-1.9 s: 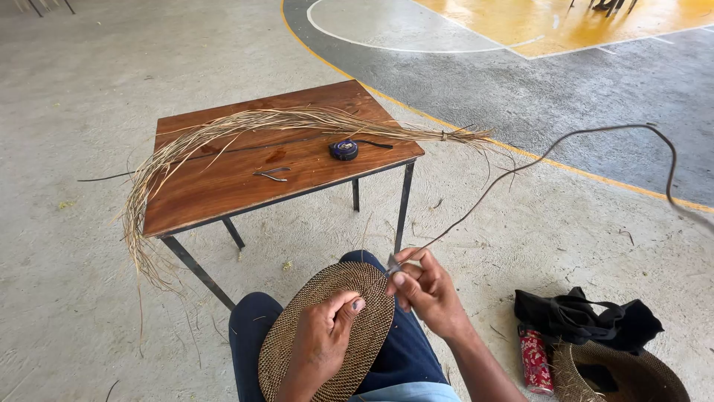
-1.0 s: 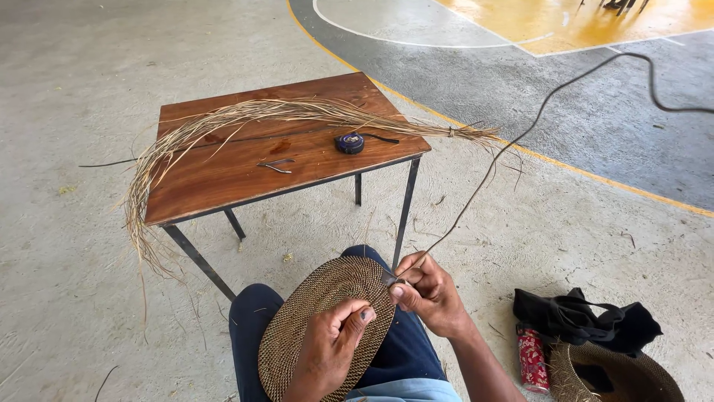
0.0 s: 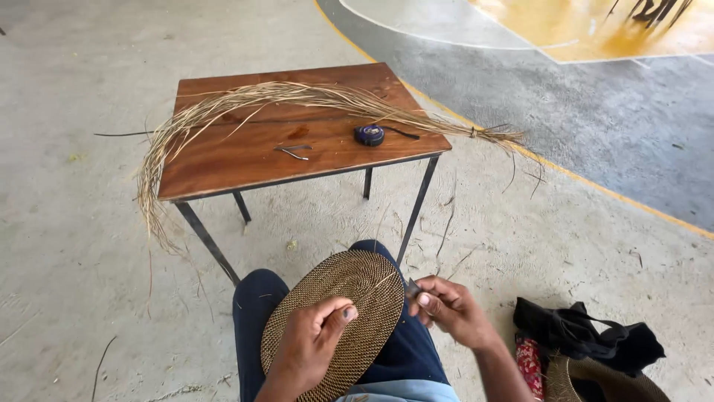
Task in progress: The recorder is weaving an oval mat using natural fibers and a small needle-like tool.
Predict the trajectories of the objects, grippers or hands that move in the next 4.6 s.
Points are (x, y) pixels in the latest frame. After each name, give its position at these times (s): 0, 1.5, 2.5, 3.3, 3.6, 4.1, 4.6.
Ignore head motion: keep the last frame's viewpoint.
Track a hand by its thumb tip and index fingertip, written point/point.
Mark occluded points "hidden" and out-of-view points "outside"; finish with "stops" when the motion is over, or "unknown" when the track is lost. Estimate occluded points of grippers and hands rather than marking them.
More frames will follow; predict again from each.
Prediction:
small knife with wooden handle: (425, 296) (403, 280) (426, 264) (385, 218) (325, 136) stops
left hand: (352, 308)/(356, 320) (347, 317)/(355, 325) (352, 322)/(360, 330) (293, 322)/(301, 310) (307, 325)/(317, 322) (314, 309)/(320, 307) (337, 317)/(339, 315)
right hand: (422, 299)/(409, 295) (399, 290)/(392, 269) (415, 271)/(410, 265) (375, 228)/(375, 218) (317, 135)/(316, 124) (319, 132)/(323, 113) (350, 289)/(337, 290)

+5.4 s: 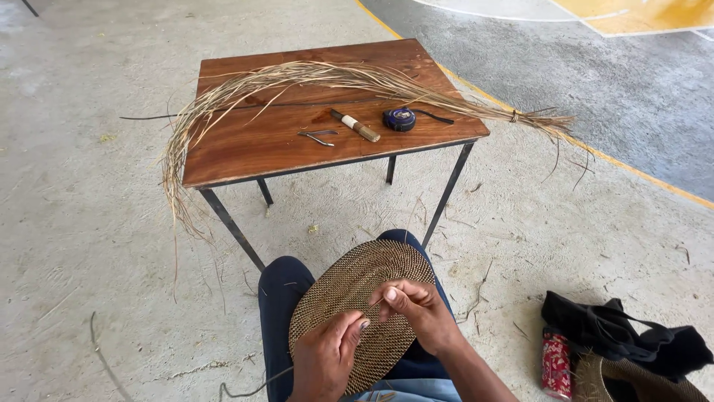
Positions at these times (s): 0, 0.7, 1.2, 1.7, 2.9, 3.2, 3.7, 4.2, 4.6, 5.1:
oval woven mat: (361, 315) (361, 315) (361, 320) (365, 279) (358, 285) (363, 285) (369, 283) (373, 281) (377, 280) (370, 287)
long dark vine strand: (251, 393) (274, 388) (225, 382) (148, 384) (141, 312) (143, 306) (162, 302) (169, 298) (160, 309) (167, 318)
left hand: (363, 322)/(359, 315) (359, 334)/(355, 330) (309, 318)/(307, 300) (261, 306)/(262, 289) (353, 267)/(357, 257) (359, 265)/(364, 255) (370, 258)/(375, 251) (375, 254)/(381, 247) (386, 262)/(385, 256) (377, 275)/(387, 260)
right hand: (391, 293)/(377, 298) (387, 308)/(375, 308) (410, 263)/(418, 259) (427, 227)/(426, 218) (393, 266)/(388, 255) (395, 266)/(390, 255) (398, 262)/(394, 251) (400, 259)/(395, 249) (403, 246)/(398, 244) (429, 227)/(429, 216)

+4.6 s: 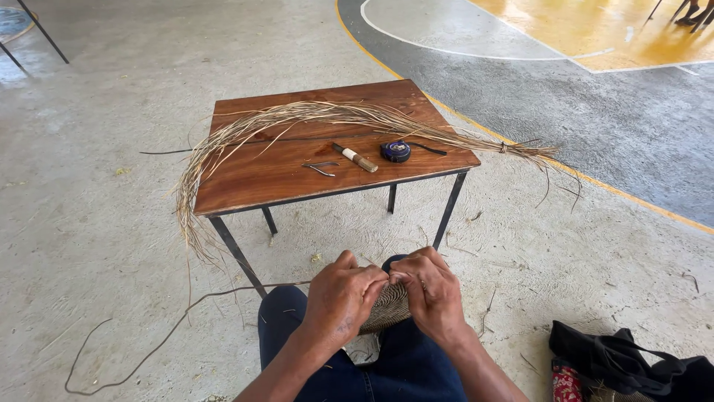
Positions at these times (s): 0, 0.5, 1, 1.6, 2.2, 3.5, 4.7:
oval woven mat: (377, 304) (371, 311) stops
long dark vine strand: (173, 331) (179, 340) (184, 347) (181, 343) (186, 340) (184, 325) (197, 337)
left hand: (386, 286)/(385, 280) (378, 300)/(387, 285) (391, 303)/(390, 296) (402, 298)/(397, 291) (404, 300)/(398, 289) (397, 290)/(393, 288) (399, 302)/(399, 290)
right hand: (402, 271)/(397, 269) (426, 253)/(425, 242) (413, 273)/(410, 266) (411, 282)/(406, 289) (408, 287)/(406, 296) (406, 298)/(409, 288) (434, 289)/(434, 283)

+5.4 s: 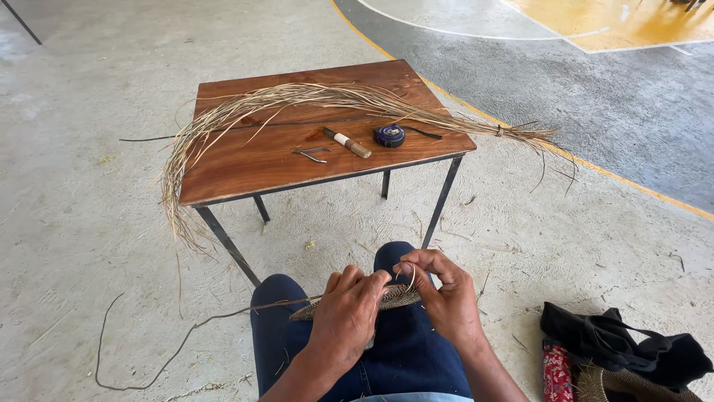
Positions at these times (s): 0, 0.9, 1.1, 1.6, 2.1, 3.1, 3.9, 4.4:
long dark vine strand: (185, 338) (187, 339) (195, 333) (182, 332) (183, 337) (190, 332) (200, 343) (197, 339)
left hand: (388, 296)/(387, 278) (397, 275)/(394, 268) (390, 263)/(387, 258) (387, 263)/(382, 260) (397, 283)/(391, 281) (409, 292)/(397, 290) (398, 297)/(397, 285) (399, 296)/(396, 286)
right hand: (406, 270)/(404, 262) (405, 266)/(399, 269) (403, 269)/(411, 255) (442, 264)/(449, 256) (407, 275)/(409, 275) (406, 265)/(399, 245) (412, 271)/(409, 264) (409, 274)/(405, 271)

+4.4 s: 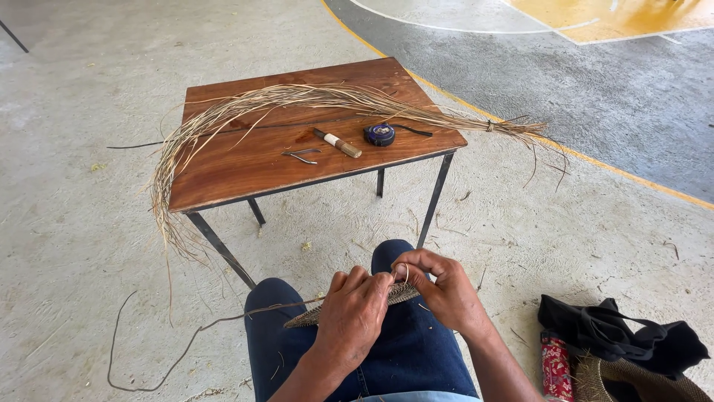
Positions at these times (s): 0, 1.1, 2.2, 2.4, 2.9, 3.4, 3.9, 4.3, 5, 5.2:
long dark vine strand: (191, 342) (195, 338) (182, 332) (192, 336) (178, 330) (179, 337) (181, 344) (176, 339) (195, 368) (202, 372)
left hand: (393, 292)/(390, 282) (395, 292)/(389, 289) (390, 291)/(386, 281) (392, 296)/(389, 287) (393, 279)/(401, 263) (388, 266)/(392, 251) (389, 266)/(386, 258) (391, 274)/(385, 268) (376, 335)/(365, 320) (374, 342)/(368, 331)
right hand: (402, 270)/(398, 267) (395, 279)/(396, 285) (404, 288)/(404, 276) (400, 284)/(404, 280) (397, 262)/(395, 266) (394, 270)/(395, 259) (414, 296)/(417, 290) (401, 274)/(405, 268) (405, 322)/(400, 312) (408, 333)/(401, 320)

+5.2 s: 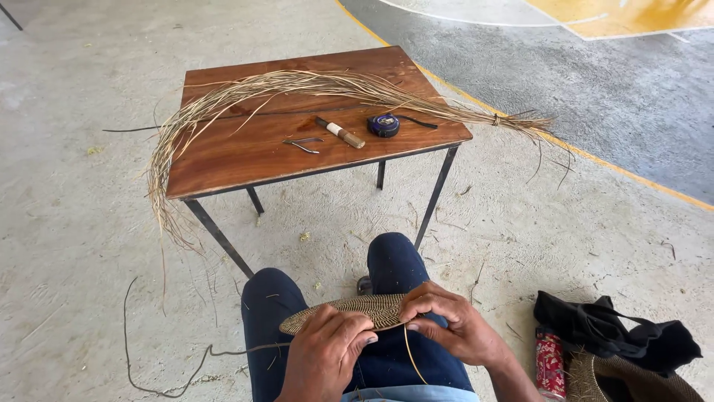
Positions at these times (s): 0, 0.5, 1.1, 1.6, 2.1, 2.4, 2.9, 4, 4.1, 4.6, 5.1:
oval woven mat: (357, 313) (359, 312) (356, 312) (354, 311) (347, 295) (352, 290) (351, 293) (351, 293) (351, 292) (349, 297) (350, 298)
long dark vine strand: (201, 365) (190, 347) (205, 370) (194, 372) (189, 342) (190, 333) (190, 337) (199, 340) stops
left hand: (375, 338)/(369, 327) (385, 329)/(362, 317) (392, 327)/(358, 325) (392, 323)/(361, 327) (390, 284)/(386, 270) (398, 269)/(393, 261) (398, 272)/(388, 272) (398, 274)/(389, 272) (399, 274)/(391, 272) (401, 280)/(394, 277) (402, 281)/(395, 275)
right hand: (410, 330)/(403, 317) (410, 323)/(403, 314) (408, 321)/(402, 313) (407, 317)/(401, 309) (408, 284)/(402, 276) (405, 276)/(405, 256) (414, 256)/(413, 255) (410, 264)/(401, 261) (411, 264)/(400, 263) (410, 268)/(402, 273) (410, 268)/(405, 271)

